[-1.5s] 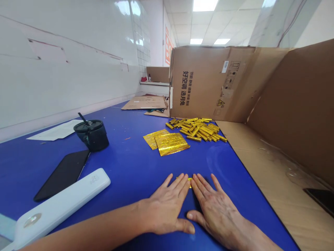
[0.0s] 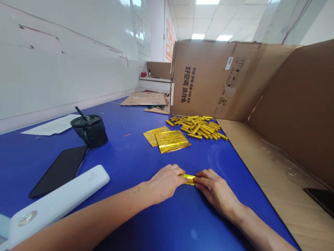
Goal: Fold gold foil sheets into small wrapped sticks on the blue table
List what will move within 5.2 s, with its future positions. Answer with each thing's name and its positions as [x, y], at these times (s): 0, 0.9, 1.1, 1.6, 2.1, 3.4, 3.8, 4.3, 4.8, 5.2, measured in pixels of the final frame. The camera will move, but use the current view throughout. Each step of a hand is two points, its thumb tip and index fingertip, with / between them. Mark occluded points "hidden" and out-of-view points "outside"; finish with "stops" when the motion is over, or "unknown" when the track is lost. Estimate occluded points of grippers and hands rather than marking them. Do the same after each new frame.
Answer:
folded gold foil strip: [189, 180] [190, 180] [191, 179] [187, 179] hidden [185, 177] [187, 178] [184, 178] [183, 175] [191, 178]
left hand: [182, 183]/[189, 183] [183, 188]/[189, 185] [189, 197]/[191, 181] [187, 208]/[188, 181] [198, 217]/[193, 176] [202, 229]/[196, 178] unknown
right hand: [198, 183]/[192, 183] [198, 188]/[192, 182] [192, 199]/[191, 180] [187, 218]/[188, 183] [192, 209]/[187, 179] [190, 207]/[191, 176] [192, 205]/[192, 176] [187, 209]/[185, 178] [193, 207]/[192, 177] [193, 207]/[192, 177]

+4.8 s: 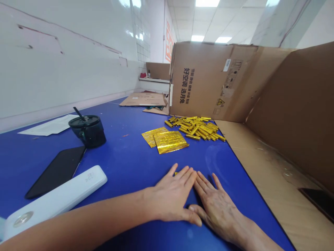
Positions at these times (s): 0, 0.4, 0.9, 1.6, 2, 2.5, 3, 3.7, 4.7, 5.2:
folded gold foil strip: [180, 175] [188, 179] [187, 178] [179, 175] [188, 179] [190, 176] [185, 178] [185, 178] [189, 175] [188, 172]
left hand: [203, 227]/[197, 175] [185, 223]/[187, 178] unknown
right hand: [190, 207]/[189, 178] [190, 207]/[190, 177] [177, 209]/[178, 176] [189, 208]/[189, 177] [190, 207]/[189, 177] [179, 208]/[180, 176] [190, 208]/[188, 179] [190, 207]/[188, 178] [198, 172]/[194, 174] [198, 176]/[196, 174]

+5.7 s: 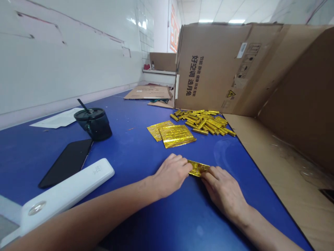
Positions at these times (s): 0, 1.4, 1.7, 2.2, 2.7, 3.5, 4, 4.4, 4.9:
folded gold foil strip: [198, 169] [196, 170] [195, 171] [194, 170] [195, 171] [195, 173] [195, 174] [195, 174] [194, 182]
left hand: [189, 172]/[187, 173] [187, 168]/[183, 170] [186, 167]/[181, 170] [186, 168]/[180, 169] [184, 168]/[182, 167] [189, 195]/[194, 176] [190, 198]/[194, 178] [190, 199]/[195, 177] [190, 189]/[195, 175]
right hand: [205, 177]/[202, 180] [206, 175]/[208, 183] [206, 175]/[207, 182] [205, 176]/[208, 182] [204, 185]/[202, 189] [194, 199]/[196, 199] [198, 203]/[198, 193] [198, 212]/[197, 192] [196, 214]/[195, 217]

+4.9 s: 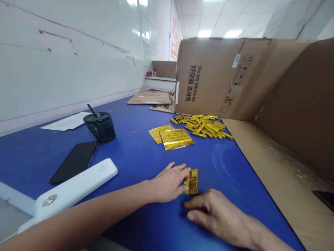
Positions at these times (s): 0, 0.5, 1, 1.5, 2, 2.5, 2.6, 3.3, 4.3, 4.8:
left hand: [187, 188]/[193, 175] [185, 185]/[194, 186] [185, 185]/[189, 187] [186, 189]/[187, 192] [184, 185]/[189, 186] [185, 187]/[190, 188] [188, 192]/[191, 187] [187, 186]/[188, 189] [190, 211]/[190, 188] [186, 202]/[188, 181]
right hand: [192, 209]/[191, 212] [203, 181]/[197, 183] [200, 187]/[199, 195] [200, 186]/[198, 192] [202, 182]/[199, 186] [200, 181]/[196, 179] [201, 180]/[197, 180] [202, 184]/[200, 189] [198, 217]/[193, 184] [194, 226]/[195, 188]

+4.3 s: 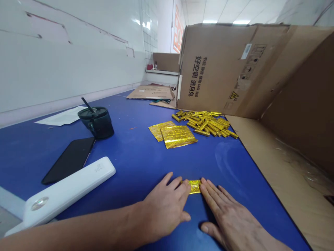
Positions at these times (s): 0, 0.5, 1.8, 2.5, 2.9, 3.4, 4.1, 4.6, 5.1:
left hand: [192, 215]/[192, 190] [188, 206]/[191, 183] [190, 238]/[194, 185] [189, 206]/[193, 184] [189, 235]/[195, 188] [183, 230]/[193, 186] [188, 192]/[187, 190] [190, 180]/[188, 179] [191, 183]/[191, 180]
right hand: [201, 222]/[196, 185] [197, 232]/[198, 190] [198, 235]/[198, 189] [196, 233]/[198, 189] [190, 231]/[197, 189] [192, 230]/[197, 189] [205, 191]/[200, 194] [205, 180]/[204, 187] [206, 184]/[206, 188]

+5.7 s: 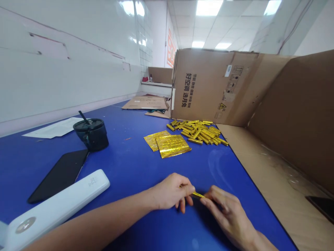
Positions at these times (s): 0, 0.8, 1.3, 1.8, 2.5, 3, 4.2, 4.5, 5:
folded gold foil strip: [198, 195] [199, 196] [199, 191] [193, 178] [183, 169] [184, 171] [184, 181] [188, 184] [185, 173]
left hand: [196, 188]/[194, 196] [197, 196]/[199, 200] [196, 188]/[193, 189] [187, 173]/[188, 171] [195, 178]/[192, 178] [185, 164]/[181, 170] [189, 181]/[191, 182] [189, 179]/[184, 189] [181, 163]/[176, 174]
right hand: [204, 198]/[206, 208] [201, 202]/[206, 215] [206, 201]/[213, 217] [201, 187]/[197, 182] [189, 176]/[186, 188] [188, 178]/[190, 192] [188, 187]/[186, 198] [188, 185]/[188, 197] [192, 179]/[194, 192]

